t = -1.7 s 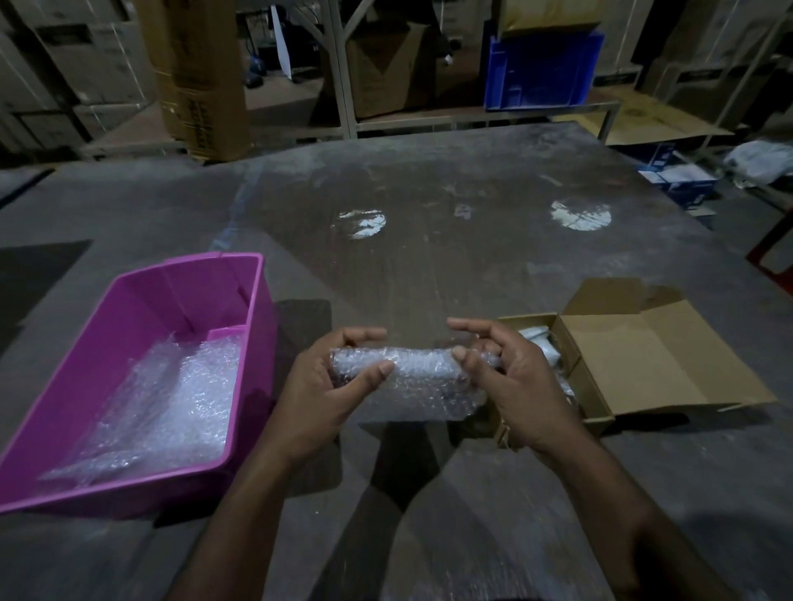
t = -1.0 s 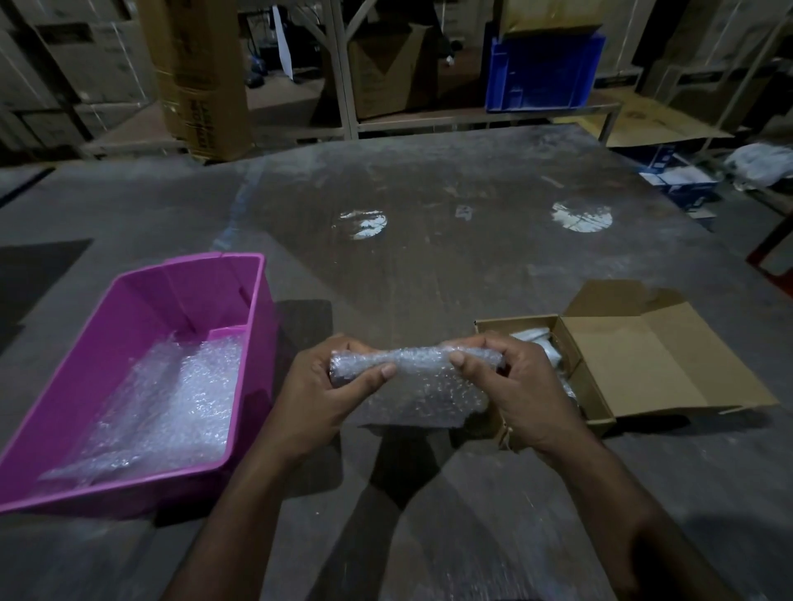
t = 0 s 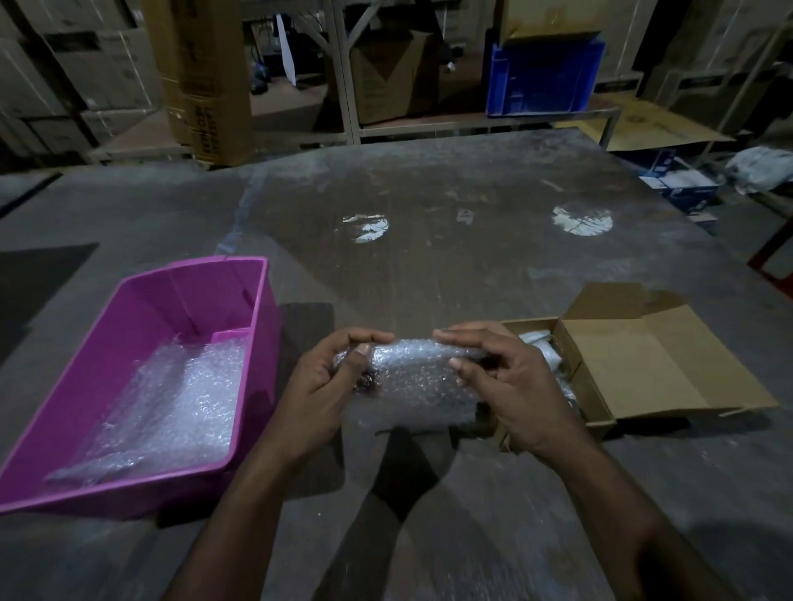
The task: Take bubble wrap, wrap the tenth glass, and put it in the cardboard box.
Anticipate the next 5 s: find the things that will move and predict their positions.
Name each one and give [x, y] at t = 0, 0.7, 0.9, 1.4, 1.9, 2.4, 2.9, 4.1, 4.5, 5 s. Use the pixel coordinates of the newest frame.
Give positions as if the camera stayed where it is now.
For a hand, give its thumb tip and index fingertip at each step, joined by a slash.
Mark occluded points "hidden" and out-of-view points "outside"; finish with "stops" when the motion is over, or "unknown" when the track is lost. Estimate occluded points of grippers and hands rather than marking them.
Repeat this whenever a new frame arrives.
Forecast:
bubble wrap piece: [413, 368] [414, 366] [413, 368] [418, 364] [420, 370] [418, 370] [417, 367] [426, 366] [435, 371] [507, 350]
left hand: [367, 346]/[390, 342] [394, 372]/[387, 360] [388, 360]/[385, 327] [396, 377]/[397, 355] [384, 355]/[373, 306] [399, 373]/[395, 348] [386, 354]/[380, 318] [402, 375]/[401, 359] [412, 373]/[398, 330] [504, 354]/[495, 333]
right hand: [452, 363]/[437, 333] [455, 354]/[444, 332] [464, 341]/[443, 315] [458, 352]/[450, 354] [454, 355]/[444, 352] [438, 383]/[434, 347] [449, 369]/[442, 346] [459, 367]/[446, 346] [461, 370]/[448, 356] [533, 360]/[519, 367]

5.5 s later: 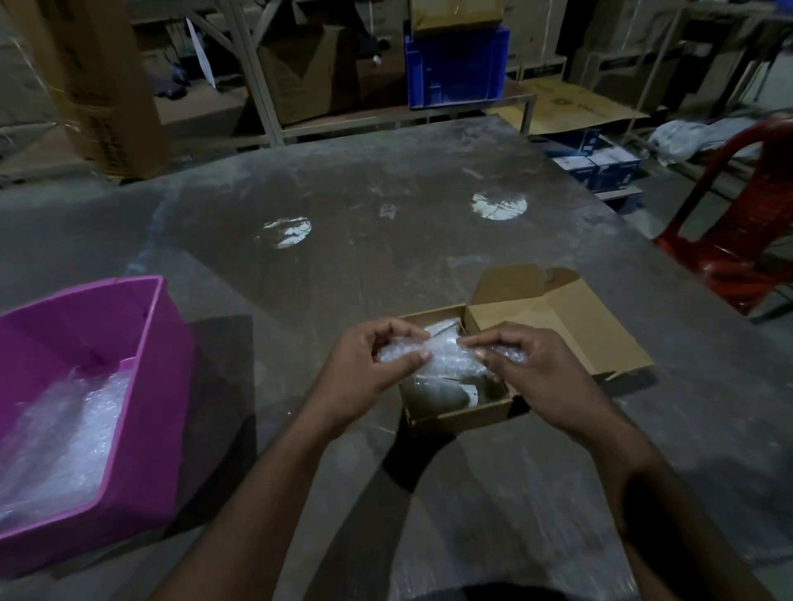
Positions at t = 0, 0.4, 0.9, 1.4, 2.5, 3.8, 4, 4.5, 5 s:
bubble wrap piece: [446, 358] [446, 366] [454, 385] [450, 395] [447, 397] [459, 400] [457, 401] [455, 401] [422, 412]
left hand: [425, 356]/[423, 338] [428, 373]/[417, 365] [431, 405]/[431, 388] [429, 397]/[427, 392] [429, 397]/[419, 403] [424, 402]/[427, 402] [420, 409]/[430, 405] [419, 402]/[424, 402] [416, 390]/[407, 391]
right hand: [478, 351]/[461, 343] [466, 367]/[456, 350] [481, 375]/[468, 361] [475, 390]/[466, 380] [485, 392]/[468, 399] [504, 386]/[495, 386] [495, 376]/[489, 381] [486, 369]/[475, 365] [456, 403]/[416, 401]

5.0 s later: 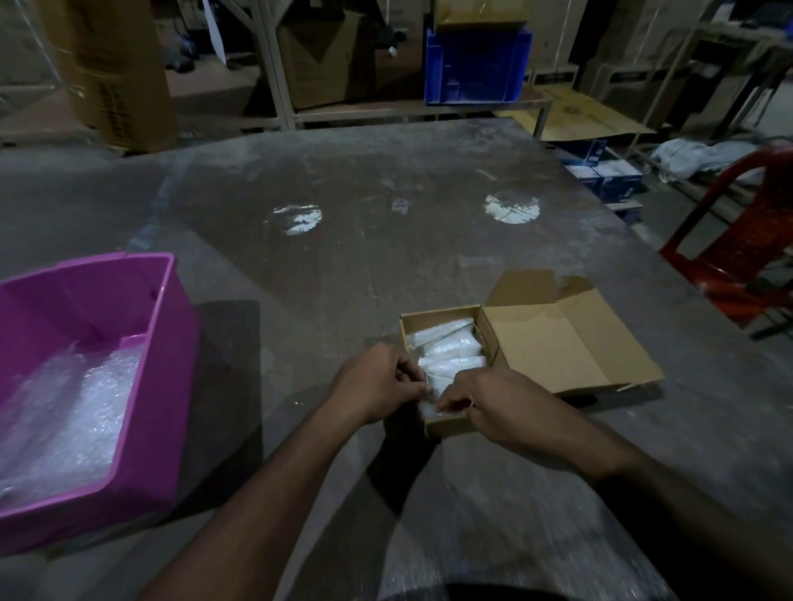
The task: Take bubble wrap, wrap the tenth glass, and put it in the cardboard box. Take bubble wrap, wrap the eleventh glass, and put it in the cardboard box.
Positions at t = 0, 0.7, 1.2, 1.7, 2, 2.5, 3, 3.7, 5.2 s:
bubble wrap piece: [436, 410] [435, 414] [454, 407] [459, 407] stops
left hand: [430, 388]/[421, 389] [428, 402]/[423, 393] [428, 406]/[423, 367] [448, 397]/[431, 361] [445, 391]/[431, 348] [449, 394]/[428, 355] [435, 410]/[428, 360] [438, 410]/[426, 371] outside
right hand: [472, 404]/[431, 399] [466, 412]/[423, 411] [486, 400]/[460, 401] [502, 401]/[484, 408] [496, 372]/[469, 360] [490, 385]/[467, 375] [500, 390]/[486, 372] [499, 382]/[460, 375] [46, 489]/[34, 467]

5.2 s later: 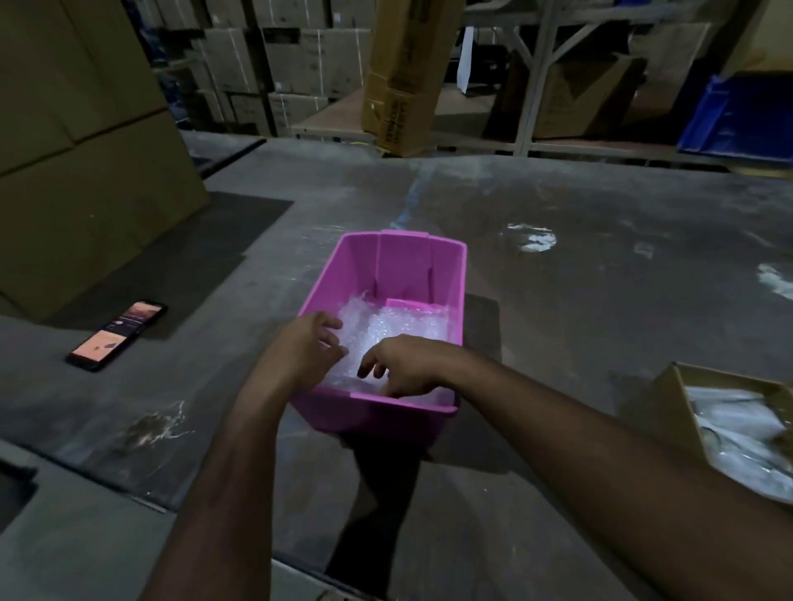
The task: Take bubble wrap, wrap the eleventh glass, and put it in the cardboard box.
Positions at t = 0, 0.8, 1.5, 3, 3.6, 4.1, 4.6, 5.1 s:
bubble wrap piece: [378, 332] [435, 324] [558, 336] [565, 401] [647, 406] [721, 438] [744, 461] [741, 457]
left hand: [344, 346]/[339, 325] [400, 267]/[396, 259] [455, 220]/[473, 219] [476, 293]/[462, 261] [632, 323]/[648, 322] [707, 367]/[699, 373] [723, 423]/[726, 392] [712, 394]/[731, 386]
right hand: [379, 393]/[364, 374] [504, 272]/[491, 267] [722, 354]/[703, 351] [605, 311]/[587, 308] [759, 410]/[754, 383] outside outside/[782, 426] outside

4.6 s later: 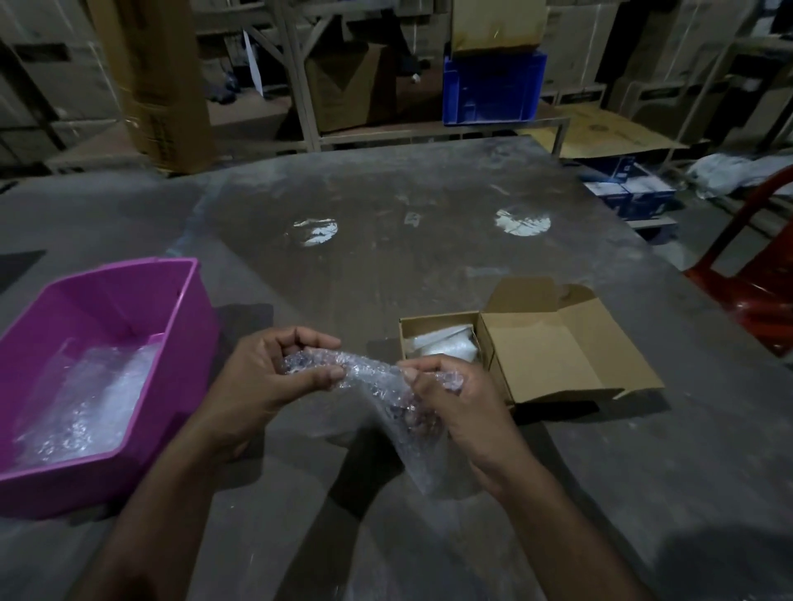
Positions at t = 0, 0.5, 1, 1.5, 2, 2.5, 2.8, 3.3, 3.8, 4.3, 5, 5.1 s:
bubble wrap piece: [394, 399] [403, 394] [404, 378] [424, 381] [428, 377] [422, 378] [434, 376] [432, 373] [427, 369] [442, 367] [446, 360] [444, 360]
left hand: [340, 378]/[340, 349] [335, 354]/[350, 341] [354, 338]/[352, 309] [373, 342]/[366, 337] [374, 335]/[383, 321] [381, 342]/[378, 326] [381, 337]/[377, 330] [386, 329]/[384, 318] [392, 340]/[381, 309] [400, 335]/[409, 327] [400, 340]/[400, 332] [407, 342]/[401, 323]
right hand: [408, 367]/[401, 361] [441, 353]/[433, 337] [462, 333]/[449, 336] [469, 334]/[466, 335] [477, 334]/[464, 324] [485, 325]/[462, 322] [482, 336]/[478, 330] [497, 325]/[479, 316] [480, 331]/[469, 324] [479, 332]/[478, 334] [487, 325]/[480, 298] [485, 328]/[480, 303]

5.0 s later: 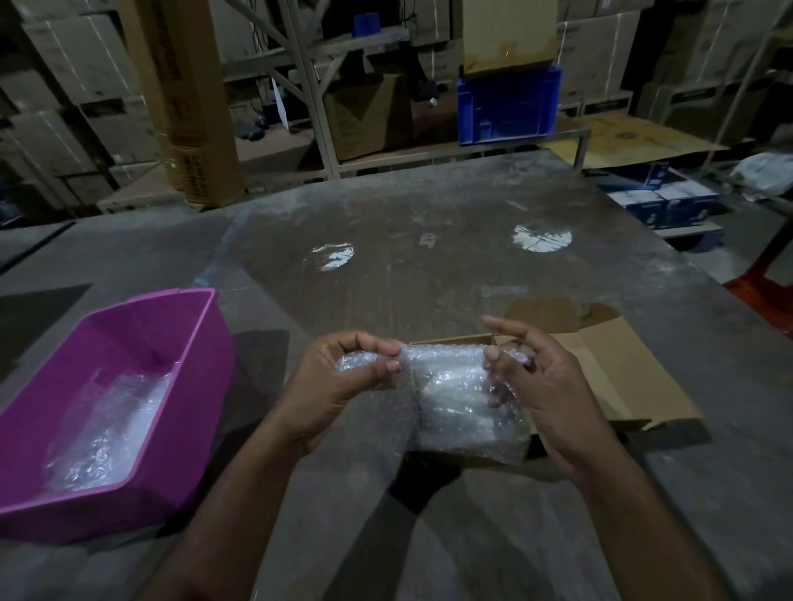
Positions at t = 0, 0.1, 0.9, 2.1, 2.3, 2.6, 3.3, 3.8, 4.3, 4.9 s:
bubble wrap piece: [446, 390] [445, 390] [448, 394] [440, 377] [439, 378] [440, 381] [439, 368] [434, 355] [428, 348] [443, 376]
left hand: [397, 370]/[397, 361] [405, 371]/[399, 351] [394, 369]/[398, 341] [392, 363]/[386, 342] [393, 365]/[388, 336] [392, 352]/[395, 346] [399, 377]/[394, 343] [400, 360]/[402, 343] [412, 341]/[407, 315] [427, 353]/[426, 364]
right hand: [488, 352]/[481, 323] [487, 355]/[482, 328] [489, 361]/[486, 346] [493, 352]/[485, 337] [484, 359]/[474, 340] [486, 362]/[480, 350] [485, 363]/[480, 341] [484, 379]/[483, 372] [458, 385]/[458, 363] [441, 408]/[433, 385]

